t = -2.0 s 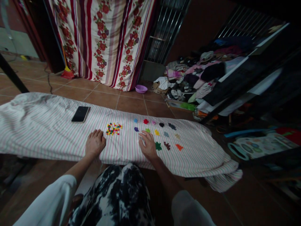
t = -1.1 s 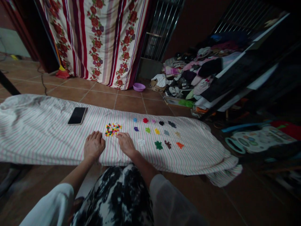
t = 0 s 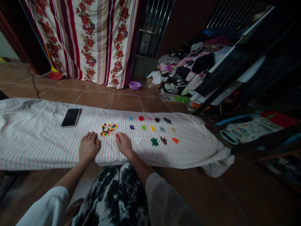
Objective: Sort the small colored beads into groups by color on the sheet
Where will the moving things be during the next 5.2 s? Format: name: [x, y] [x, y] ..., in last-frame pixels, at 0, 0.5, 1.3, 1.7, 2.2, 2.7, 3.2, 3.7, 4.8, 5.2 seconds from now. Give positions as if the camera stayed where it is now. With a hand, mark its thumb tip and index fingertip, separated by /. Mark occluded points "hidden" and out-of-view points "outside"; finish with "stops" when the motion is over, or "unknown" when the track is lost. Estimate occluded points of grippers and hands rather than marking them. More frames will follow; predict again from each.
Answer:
small red bead: [117, 135] [117, 135] [138, 135] [146, 123] [143, 117] hidden hidden hidden hidden hidden
small yellow bead: hidden hidden hidden hidden hidden hidden hidden [116, 126] [126, 124] [151, 123]
right hand: [116, 137]/[114, 136] [117, 137]/[115, 136] [140, 136]/[138, 133] [147, 124]/[144, 123] [144, 117]/[143, 117] [145, 118]/[142, 117] [134, 121]/[130, 119] [119, 127]/[116, 127] [127, 127]/[125, 125] [152, 125]/[149, 123]

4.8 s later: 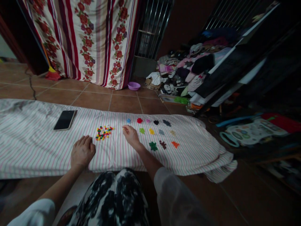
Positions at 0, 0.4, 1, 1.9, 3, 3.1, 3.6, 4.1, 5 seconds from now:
small yellow bead: [123, 127] [150, 126] [152, 130] [149, 128] hidden hidden hidden hidden hidden
right hand: [125, 130]/[122, 128] [151, 127]/[148, 126] [155, 131]/[151, 130] [148, 132]/[147, 129] [154, 128]/[151, 126] [155, 127]/[152, 125] [137, 123]/[133, 121] [113, 133]/[111, 132] [113, 134]/[112, 132]

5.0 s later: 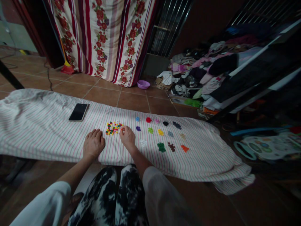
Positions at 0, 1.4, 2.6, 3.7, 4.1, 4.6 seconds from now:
small orange bead: [121, 128] [180, 144] [183, 145] hidden hidden hidden
right hand: [122, 130]/[121, 129] [181, 148]/[179, 144] [184, 148]/[181, 147] [169, 147]/[166, 146] [169, 147]/[167, 146] [169, 145]/[168, 142]

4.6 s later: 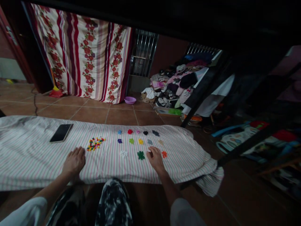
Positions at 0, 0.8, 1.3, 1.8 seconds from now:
left hand: [82, 155]/[83, 150] [81, 158]/[83, 152] [81, 158]/[84, 151] [90, 150]/[87, 143]
right hand: [148, 152]/[147, 149] [150, 151]/[149, 149] [119, 140]/[119, 138] [99, 132]/[99, 134]

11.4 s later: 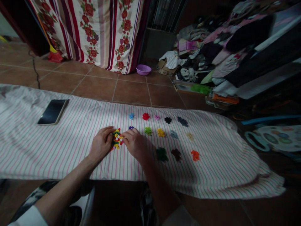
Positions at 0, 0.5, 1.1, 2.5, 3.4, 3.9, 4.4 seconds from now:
small yellow bead: [121, 136] [123, 134] [159, 125] hidden hidden hidden hidden
small red bead: hidden hidden hidden hidden [121, 141] [127, 134] [149, 117]
left hand: [111, 133]/[116, 132] [111, 134]/[115, 132] [111, 133]/[115, 131] [123, 146]/[127, 134] [117, 145]/[120, 132] stops
right hand: [122, 138]/[120, 138] [123, 136]/[121, 135] [161, 127]/[158, 124] [139, 127]/[134, 124] [121, 143]/[123, 142] [129, 134]/[128, 135] [150, 120]/[148, 118]

